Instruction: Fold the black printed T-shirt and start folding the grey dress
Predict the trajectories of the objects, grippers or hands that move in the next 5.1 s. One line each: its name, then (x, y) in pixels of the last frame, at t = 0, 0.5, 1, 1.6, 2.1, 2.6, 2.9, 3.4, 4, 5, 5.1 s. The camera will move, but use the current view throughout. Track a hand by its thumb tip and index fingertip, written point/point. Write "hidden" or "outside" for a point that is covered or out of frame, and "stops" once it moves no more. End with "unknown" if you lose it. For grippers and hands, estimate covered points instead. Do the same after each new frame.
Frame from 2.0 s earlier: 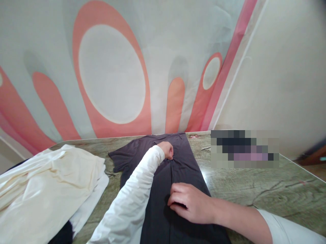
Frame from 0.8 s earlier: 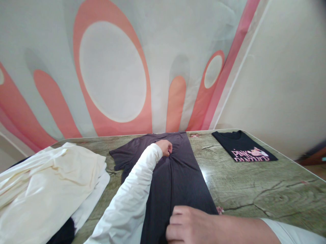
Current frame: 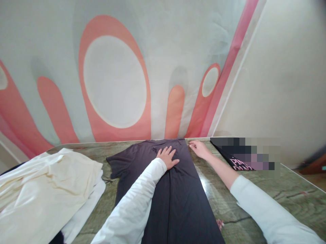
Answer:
right hand: (190, 146)/(188, 143) (184, 139)/(183, 139) (184, 137)/(183, 138) (184, 136)/(184, 137) (183, 139)/(183, 138) (184, 138)/(184, 139) (184, 140)/(183, 141) (185, 140)/(183, 140) (185, 140)/(182, 140) (181, 142)/(179, 141) (182, 141)/(179, 141)

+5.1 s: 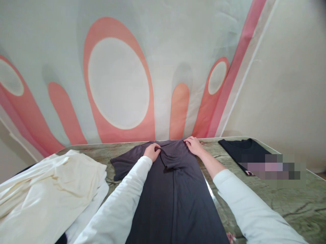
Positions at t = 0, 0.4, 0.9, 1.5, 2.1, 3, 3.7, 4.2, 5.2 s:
dark grey short-sleeved dress: (165, 180) (166, 181) (166, 181) (165, 181) (165, 182) (163, 192) (163, 203) (165, 197) (166, 184)
left hand: (159, 149)/(160, 148) (157, 148)/(157, 144) (160, 148)/(160, 145) (193, 184)/(196, 174) (188, 172)/(190, 163) (174, 162)/(176, 154) (174, 176)/(172, 167) (177, 168)/(174, 160) (180, 161)/(173, 153)
right hand: (187, 142)/(184, 142) (191, 143)/(184, 142) (192, 141)/(188, 140) (191, 141)/(191, 140) (190, 141)/(191, 141) (234, 234)/(223, 217) outside outside (234, 224)/(226, 223)

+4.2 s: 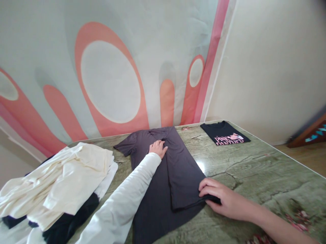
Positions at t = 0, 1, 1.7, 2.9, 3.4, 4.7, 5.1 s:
dark grey short-sleeved dress: (159, 164) (159, 158) (160, 157) stops
left hand: (167, 147)/(165, 143) (169, 142)/(164, 138) (175, 150)/(177, 144) (187, 162)/(190, 160) (192, 169)/(190, 169) (186, 161)/(184, 162) (184, 163)/(179, 152)
right hand: (211, 202)/(201, 199) (200, 170)/(196, 169) (212, 163)/(210, 162) (210, 168)/(202, 163) (215, 167)/(207, 163) (202, 152)/(198, 152) (181, 138)/(184, 140)

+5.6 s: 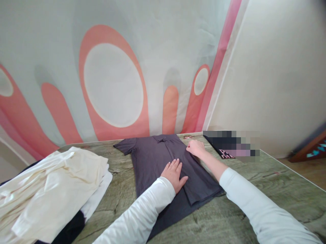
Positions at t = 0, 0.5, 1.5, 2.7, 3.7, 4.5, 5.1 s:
left hand: (188, 178)/(182, 164) (188, 179)/(184, 166) (188, 179)/(185, 167) (198, 212)/(196, 193) (198, 205)/(197, 198) (205, 199)/(200, 194) (202, 193)/(200, 189)
right hand: (189, 148)/(190, 148) (182, 142)/(185, 142) (192, 153)/(192, 152) (221, 182)/(217, 183) (234, 195)/(229, 193) (215, 195)/(211, 183) (204, 196)/(201, 178)

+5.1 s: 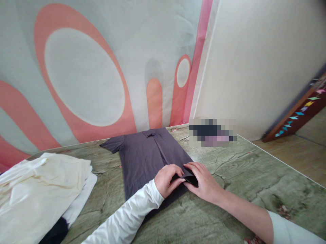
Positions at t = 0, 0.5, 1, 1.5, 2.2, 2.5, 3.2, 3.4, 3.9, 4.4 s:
left hand: (184, 181)/(182, 178) (183, 181)/(181, 178) (185, 185)/(183, 183) (186, 187)/(183, 185) (180, 179)/(186, 180) (178, 176)/(179, 178) (176, 173)/(179, 170) (175, 172)/(178, 170) (185, 192)/(188, 185) (187, 197)/(185, 186)
right hand: (188, 183)/(184, 167) (201, 175)/(191, 165) (206, 172)/(197, 164) (204, 172)/(196, 168) (206, 172)/(199, 167) (205, 172)/(198, 167) (199, 175)/(193, 163) (203, 174)/(193, 164) (208, 172)/(208, 173) (213, 174)/(207, 175)

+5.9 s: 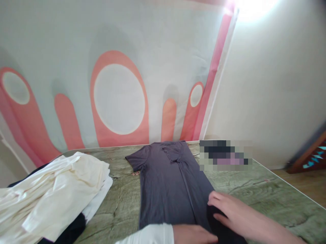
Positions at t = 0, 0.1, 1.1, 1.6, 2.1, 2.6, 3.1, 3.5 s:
left hand: outside/(218, 237) (199, 206)/(200, 191) (194, 195)/(191, 179) (182, 163)/(180, 156) (182, 163)/(180, 157) (170, 154)/(168, 149) (167, 146)/(166, 146) (168, 147)/(171, 144)
right hand: (215, 209)/(207, 207) (200, 181)/(194, 179) (186, 139)/(184, 139) (184, 141)/(183, 141) (185, 139)/(184, 139) (185, 143)/(183, 142) stops

